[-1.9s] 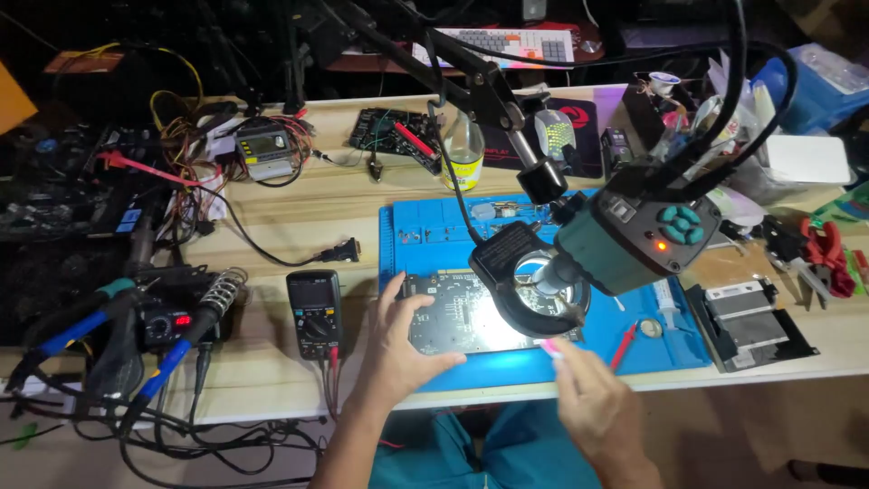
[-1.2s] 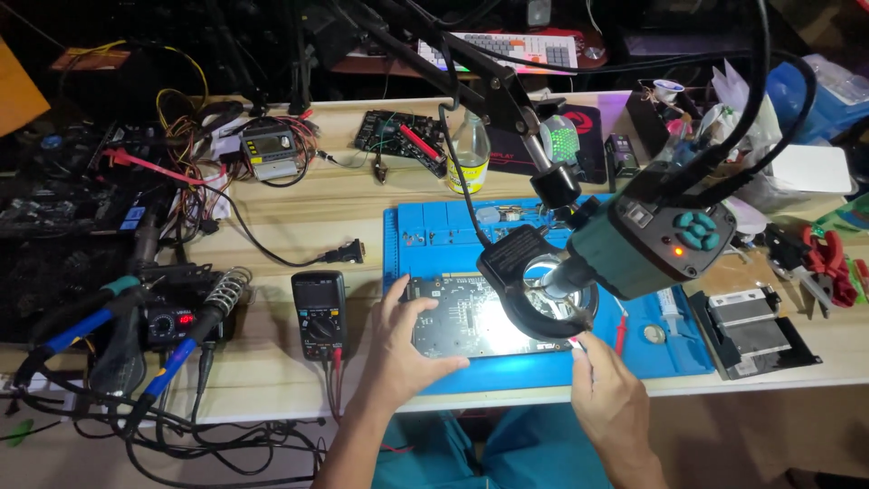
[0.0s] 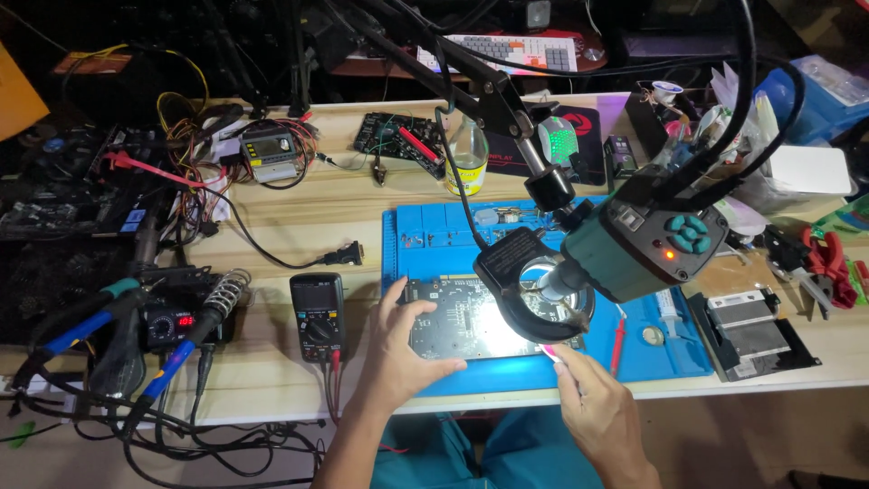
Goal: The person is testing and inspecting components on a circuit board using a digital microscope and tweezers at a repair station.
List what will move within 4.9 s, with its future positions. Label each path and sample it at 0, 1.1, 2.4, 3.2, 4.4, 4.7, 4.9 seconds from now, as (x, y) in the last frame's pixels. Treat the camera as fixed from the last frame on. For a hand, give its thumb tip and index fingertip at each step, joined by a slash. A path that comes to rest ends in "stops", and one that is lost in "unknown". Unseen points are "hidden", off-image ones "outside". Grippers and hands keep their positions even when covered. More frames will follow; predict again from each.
pink and white toothbrush: (549, 350) (532, 357) (602, 321) (600, 316) (598, 312) (604, 316) (612, 323)
left hand: (459, 367)/(436, 313) (461, 367)/(436, 314) (466, 368)/(434, 311) (464, 366)/(434, 309) (469, 368)/(435, 307) (452, 339)/(423, 293) (439, 337)/(423, 301)
right hand: (560, 367)/(550, 344) (546, 380)/(536, 350) (605, 327)/(604, 307) (606, 329)/(604, 313) (615, 328)/(621, 316) (626, 328)/(630, 315) (656, 332)/(650, 319)

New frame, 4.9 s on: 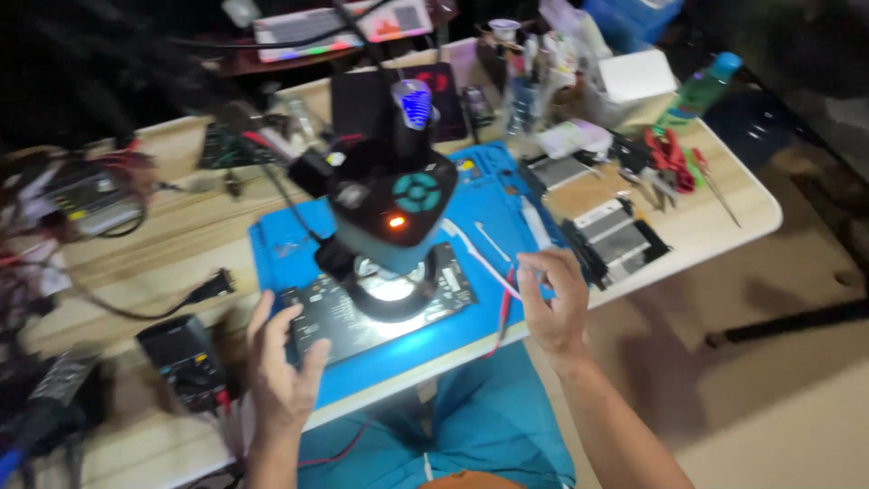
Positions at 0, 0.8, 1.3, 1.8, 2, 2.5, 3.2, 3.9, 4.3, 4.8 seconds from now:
left hand: (322, 342)/(298, 310) (352, 347)/(311, 308) (363, 362)/(325, 309) (361, 359)/(327, 309) (360, 358)/(327, 309) (358, 356)/(324, 307) (350, 349)/(322, 307) (340, 345)/(319, 311) (342, 348)/(319, 314) (429, 446)/(417, 398)
right hand: (527, 269)/(520, 258) (507, 247)/(507, 228) (493, 274)/(495, 258) (495, 276)/(499, 261) (495, 274)/(500, 260) (508, 259)/(504, 250) (555, 112)/(553, 118) (549, 65)/(547, 67) unknown

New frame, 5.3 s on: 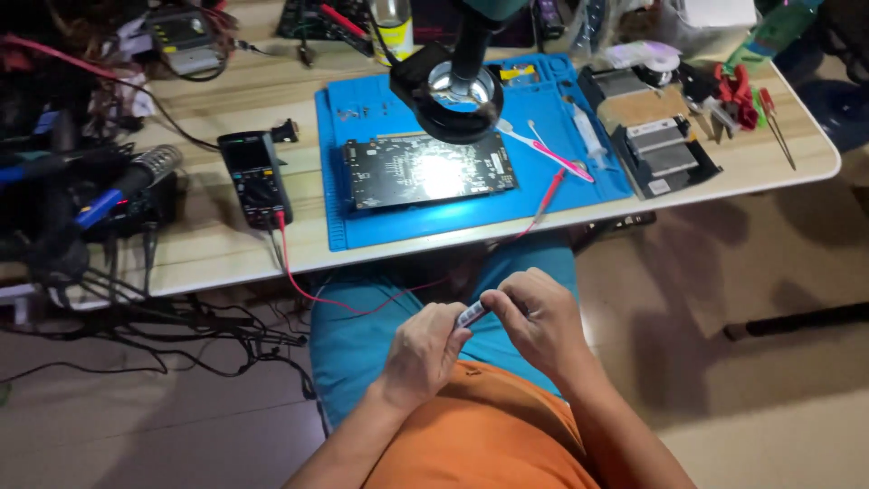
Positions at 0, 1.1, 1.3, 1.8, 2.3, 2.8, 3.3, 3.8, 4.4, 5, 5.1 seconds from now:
small black syringe with white label: (471, 314) (461, 285) (428, 249) (379, 206) (351, 199) (357, 197) (362, 193) (361, 194) (330, 148) (367, 199) (367, 199)
small black syringe cap: hidden (520, 229) (543, 186) (560, 124) (551, 131) stops
metal tweezers: hidden hidden hidden hidden hidden hidden hidden hidden (579, 347) (585, 342) (598, 344)
left hand: (465, 331)/(467, 314) (450, 296)/(465, 300) (434, 261)/(443, 253) (390, 212)/(387, 195) (367, 202)/(360, 195) (369, 197)/(364, 194) (375, 196)/(368, 191) (374, 196)/(369, 191) (349, 155)/(343, 145) (386, 204)/(378, 189) (386, 207)/(379, 191)
right hand: (485, 293)/(501, 312) (520, 224)/(516, 221) (546, 177)/(539, 174) (547, 121)/(549, 116) outside outside outside unknown

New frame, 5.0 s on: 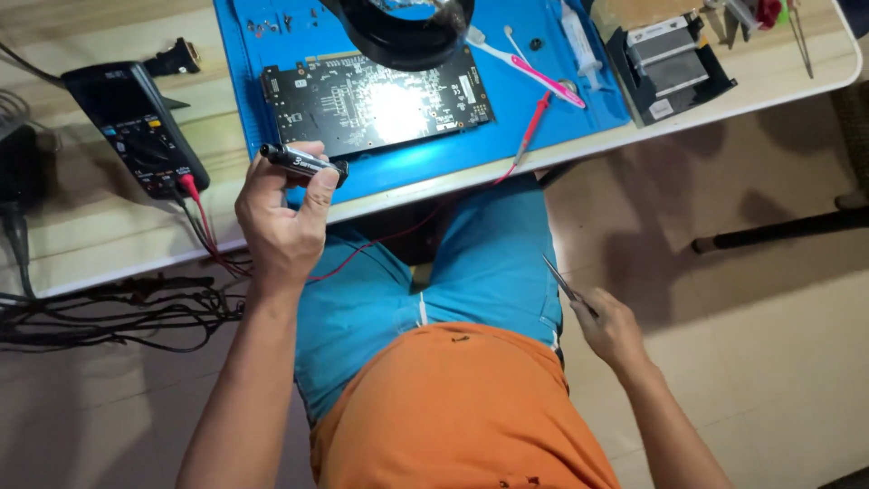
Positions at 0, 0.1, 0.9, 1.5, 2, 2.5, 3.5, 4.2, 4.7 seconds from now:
small black syringe with white label: (301, 162) (301, 162) (294, 134) (350, 170) (327, 143) (301, 113) (336, 113) (359, 123) (390, 125)
metal tweezers: (569, 288) (583, 288) (433, 199) (479, 223) (495, 209) (544, 182) (427, 151) (427, 156) (443, 178)
left hand: (327, 167)/(315, 146) (328, 170)/(316, 148) (323, 146)/(317, 119) (379, 186)/(367, 166) (352, 164)/(352, 148) (327, 130)/(329, 114) (360, 122)/(359, 114) (385, 133)/(370, 117) (413, 139)/(406, 145)
right hand: (570, 298)/(570, 292) (593, 306)/(590, 297) (453, 214)/(450, 195) (507, 242)/(505, 230) (521, 223)/(525, 210) (579, 180)/(579, 184) (440, 162)/(424, 148) (420, 159)/(408, 146) (439, 177)/(425, 181)

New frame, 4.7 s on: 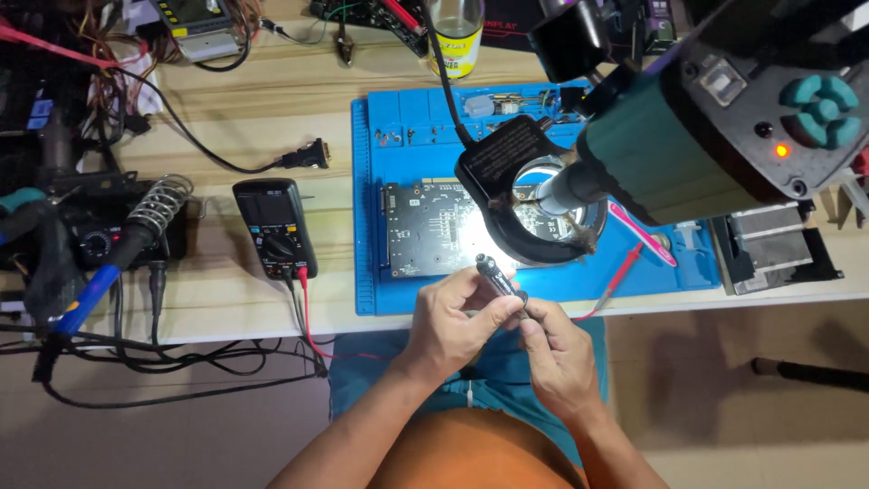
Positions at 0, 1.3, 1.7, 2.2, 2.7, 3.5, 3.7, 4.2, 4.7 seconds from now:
small black syringe with white label: (497, 278) (497, 276) (487, 275) (473, 283) (462, 286) (463, 291) (466, 291) stops
metal tweezers: (530, 319) (528, 316) (531, 328) (577, 360) (584, 381) (556, 347) (557, 341) stops
left hand: (517, 300)/(508, 298) (516, 299)/(513, 290) (507, 298)/(496, 298) (488, 305)/(484, 287) (476, 307)/(470, 293) (478, 310)/(469, 298) (476, 309)/(471, 291) (474, 308)/(472, 285) (475, 309)/(474, 284)
right hand: (527, 320)/(511, 315) (526, 319)/(510, 311) (520, 329)/(512, 320) (557, 362)/(542, 343) (538, 366)/(547, 346) (530, 342)/(531, 328) (532, 328)/(533, 320) stops

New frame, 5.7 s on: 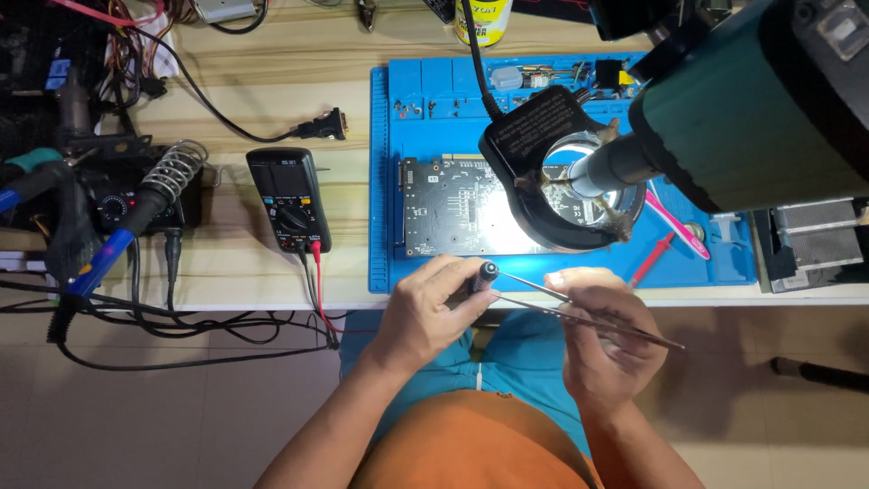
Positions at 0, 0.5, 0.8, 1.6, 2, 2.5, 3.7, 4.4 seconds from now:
small black syringe with white label: (485, 277) (422, 269) (421, 267) (415, 262) stops
metal tweezers: (591, 316) (578, 267) (584, 261) (577, 253) stops
left hand: (491, 293)/(488, 270) (448, 279)/(436, 261) (441, 278)/(432, 254) stops
right hand: (567, 309)/(573, 297) (557, 258)/(568, 257) (561, 244)/(568, 245) (559, 239)/(559, 268) (560, 242)/(566, 281) (559, 240)/(564, 281) (558, 238)/(562, 275) (560, 238)/(568, 284)

